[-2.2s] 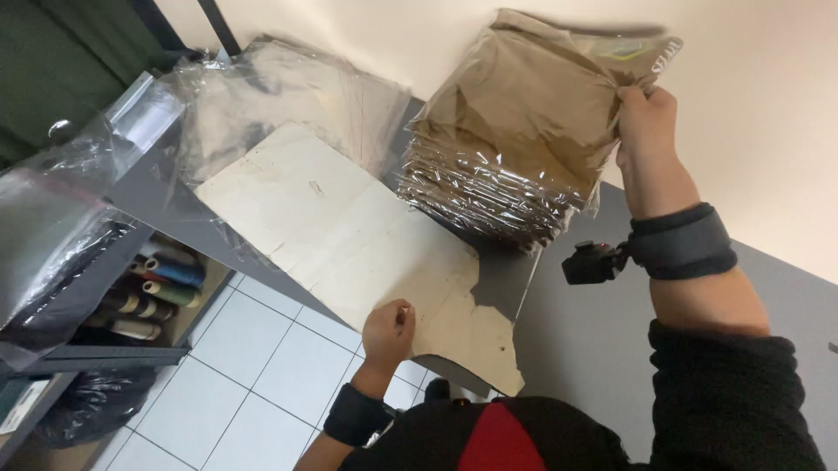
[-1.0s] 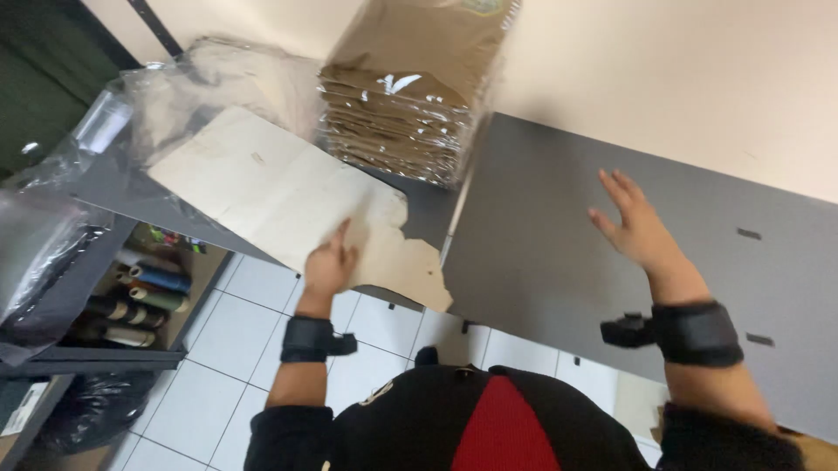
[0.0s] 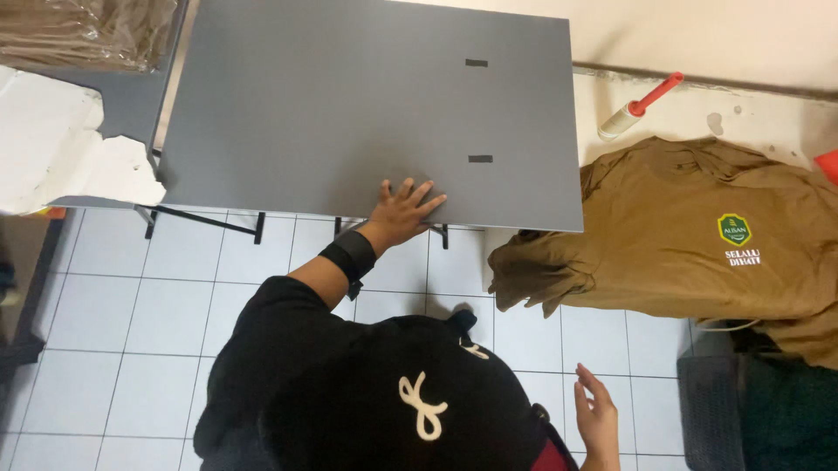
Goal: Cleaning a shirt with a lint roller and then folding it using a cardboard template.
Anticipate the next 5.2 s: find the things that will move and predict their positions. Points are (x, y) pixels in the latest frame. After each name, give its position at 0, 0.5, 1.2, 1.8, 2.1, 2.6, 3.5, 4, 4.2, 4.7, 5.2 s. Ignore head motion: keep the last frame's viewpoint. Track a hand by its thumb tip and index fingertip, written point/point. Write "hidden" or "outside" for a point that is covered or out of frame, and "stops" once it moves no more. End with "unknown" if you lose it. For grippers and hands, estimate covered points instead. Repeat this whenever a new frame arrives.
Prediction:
brown long-sleeved shirt: (700, 235) (700, 235) (526, 159) (468, 126) (400, 147) (307, 207) (88, 17) outside outside outside outside
lint roller with red handle: (636, 109) (636, 109) (636, 109) (636, 109) (636, 109) (636, 109) hidden hidden hidden (512, 48) (408, 6)
left hand: (426, 229)/(440, 199) (350, 223)/(338, 181) (350, 198)/(319, 182) (346, 209)/(339, 190) (364, 218)/(326, 166) (286, 239)/(286, 223) (6, 121)/outside outside outside (154, 95)/(151, 60) (160, 113)/(160, 79)
right hand: (578, 384)/(581, 367) (592, 210)/(597, 191) (556, 124)/(550, 103) (526, 44)/(518, 36) (471, 128)/(472, 120) (351, 164)/(337, 152) unknown

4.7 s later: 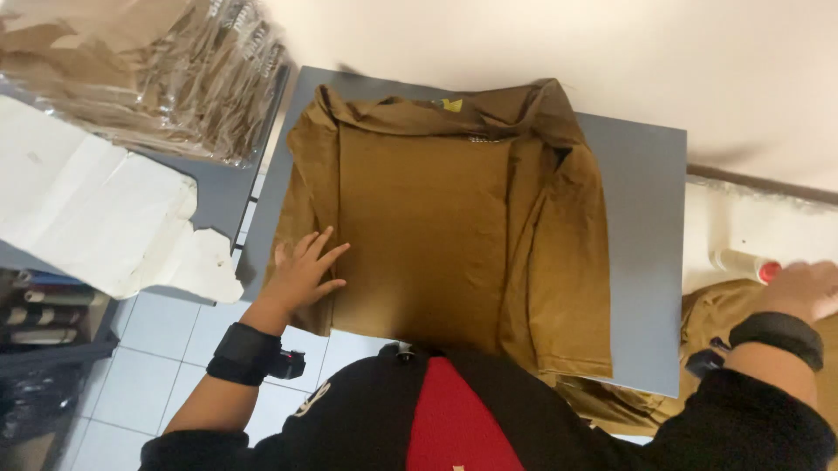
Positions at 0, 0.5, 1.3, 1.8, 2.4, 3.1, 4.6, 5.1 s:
brown long-sleeved shirt: (439, 229) (439, 229) (407, 205) (410, 197) (417, 203) (407, 205) stops
lint roller with red handle: (757, 268) (671, 225) (641, 216) (613, 204) (481, 251) (521, 237) (477, 258) (499, 245)
left hand: (343, 283)/(345, 244) (346, 300)/(349, 261) (345, 269)/(345, 236) (345, 263)/(343, 233) stops
right hand: (788, 262)/(809, 247) (629, 279)/(659, 288) (603, 258)/(616, 263) (589, 253)/(601, 253) (461, 305)/(459, 285) (487, 294)/(495, 272) (453, 312)/(457, 289) (468, 302)/(475, 278)

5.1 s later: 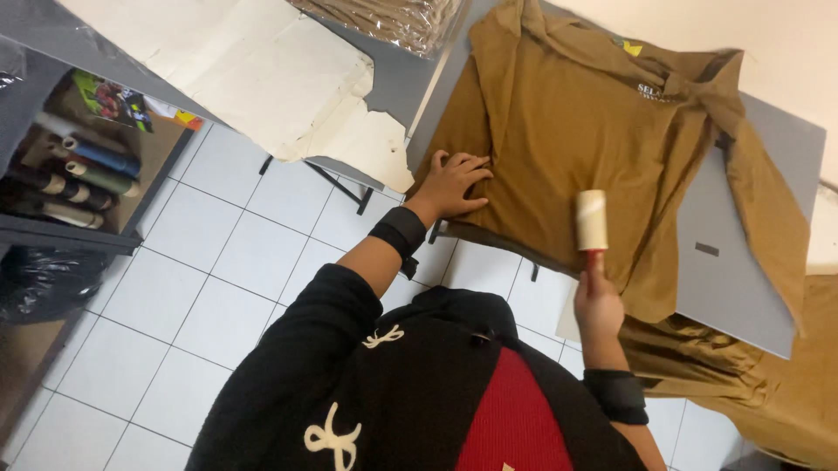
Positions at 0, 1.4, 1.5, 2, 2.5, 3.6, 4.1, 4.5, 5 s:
brown long-sleeved shirt: (589, 157) (592, 151) (592, 153) (592, 151) (591, 158) (576, 169) (571, 173) (557, 173) (568, 180)
lint roller with red handle: (593, 235) (623, 232) (624, 233) (622, 232) (650, 223) (750, 235) (635, 229) (646, 214) (531, 232)
left hand: (486, 202)/(488, 174) (486, 200)/(488, 175) (486, 200)/(488, 174) (486, 197)/(489, 171) (472, 191)/(482, 172) (468, 196)/(478, 164) (474, 171)/(476, 132) (466, 202)/(474, 172) (465, 221)/(478, 181)
right hand: (586, 275)/(603, 253) (609, 269)/(628, 252) (609, 270)/(628, 253) (609, 268)/(628, 252) (631, 261)/(658, 243) (733, 264)/(743, 273) (635, 264)/(649, 268) (633, 248)/(658, 245) (543, 277)/(550, 252)

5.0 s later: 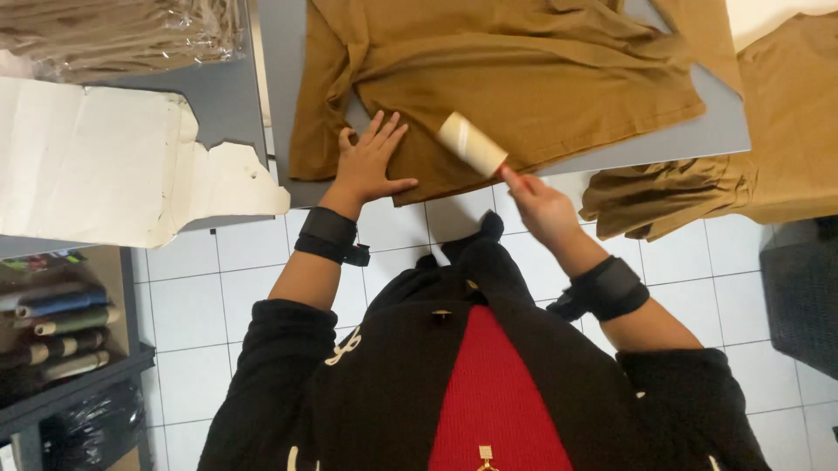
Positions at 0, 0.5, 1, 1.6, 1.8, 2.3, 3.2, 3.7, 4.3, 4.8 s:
brown long-sleeved shirt: (491, 72) (498, 74) (501, 76) (493, 75) (498, 76) (501, 66) (507, 42) (522, 46) (531, 72) (534, 71)
lint roller with red handle: (482, 152) (657, 114) (501, 154) (633, 118) (628, 132) (643, 101) (638, 26) (541, 67) (695, 79) (526, 110)
left hand: (413, 178)/(402, 128) (413, 194)/(396, 128) (408, 188)/(400, 158) (402, 181)/(394, 143) (405, 179)/(396, 143) (407, 178)/(398, 130) (399, 151)/(394, 128) (404, 157)/(390, 114) (421, 161)/(394, 119) (418, 158)/(392, 116)
right hand: (519, 190)/(510, 162) (642, 165)/(656, 135) (541, 192)/(528, 169) (627, 160)/(663, 136) (614, 181)/(638, 154) (631, 144)/(653, 133) (642, 67)/(658, 62) (574, 109)/(574, 86) (670, 122)/(703, 92) (544, 157)/(546, 123)

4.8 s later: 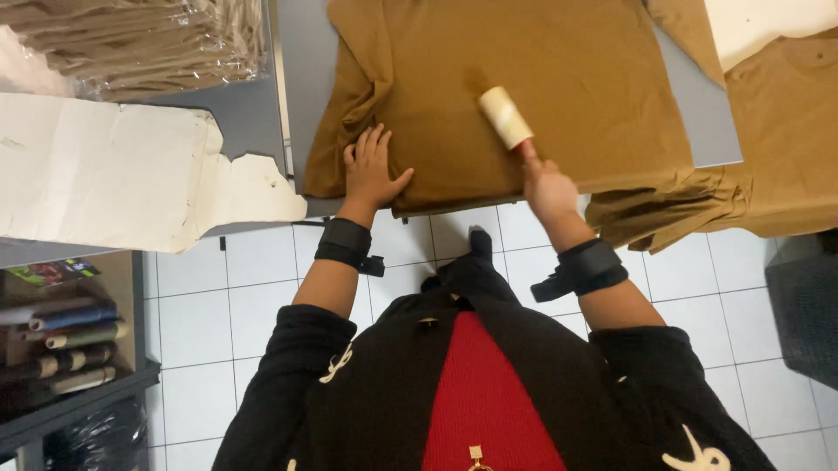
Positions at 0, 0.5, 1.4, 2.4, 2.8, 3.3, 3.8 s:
brown long-sleeved shirt: (517, 92) (516, 87) (517, 87) (508, 86) (507, 89) (510, 84) (494, 74)
lint roller with red handle: (512, 128) (572, 101) (551, 101) (652, 77) (595, 124) (512, 137) (628, 85)
left hand: (410, 172)/(386, 131) (409, 173)/(388, 132) (406, 178)/(387, 137) (403, 182)/(383, 142) (402, 184)/(383, 142) (396, 176)/(379, 139) (394, 181)/(378, 144)
right hand: (530, 172)/(531, 140) (580, 159)/(591, 118) (570, 144)/(573, 111) (641, 129)/(663, 96) (607, 167)/(612, 139) (537, 179)/(531, 151) (607, 128)/(630, 97)

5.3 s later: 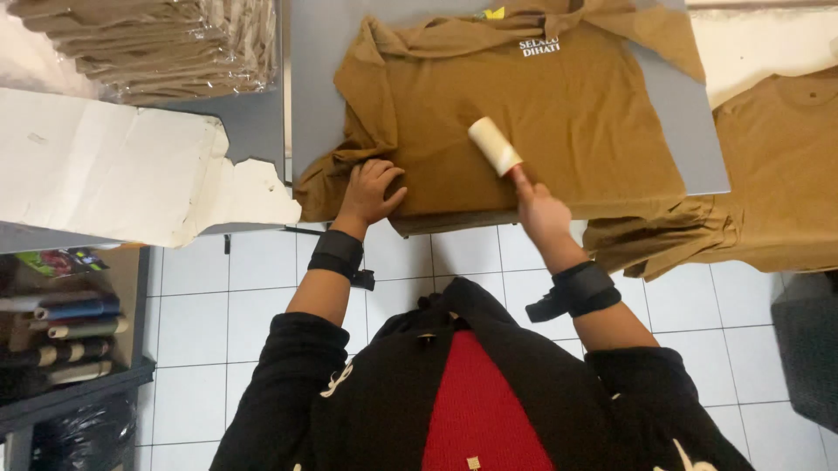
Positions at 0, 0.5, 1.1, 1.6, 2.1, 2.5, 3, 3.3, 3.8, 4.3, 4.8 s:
brown long-sleeved shirt: (511, 118) (524, 122) (528, 123) (539, 123) (523, 118) (523, 124) (513, 121) (505, 114) (516, 102) (514, 95) (511, 92)
lint roller with red handle: (501, 156) (661, 121) (660, 123) (588, 128) (596, 103) (445, 164) (638, 95) (525, 131) (688, 118) (582, 95) (571, 70)
left hand: (405, 193)/(399, 176) (400, 199)/(391, 164) (371, 136)/(346, 105) (427, 205)/(410, 160) (425, 215)/(403, 167) (418, 209)/(396, 163) (412, 206)/(392, 168) (400, 187)/(384, 167) (406, 177)/(390, 146) (406, 148)/(387, 109) (399, 121)/(384, 89)
right hand: (524, 193)/(519, 163) (641, 173)/(665, 136) (644, 171)/(666, 137) (594, 174)/(600, 144) (580, 153)/(597, 118) (490, 188)/(469, 166) (614, 141)/(637, 108) (544, 177)/(544, 146) (667, 159)/(696, 131) (590, 140)/(604, 128) (586, 107)/(594, 95)

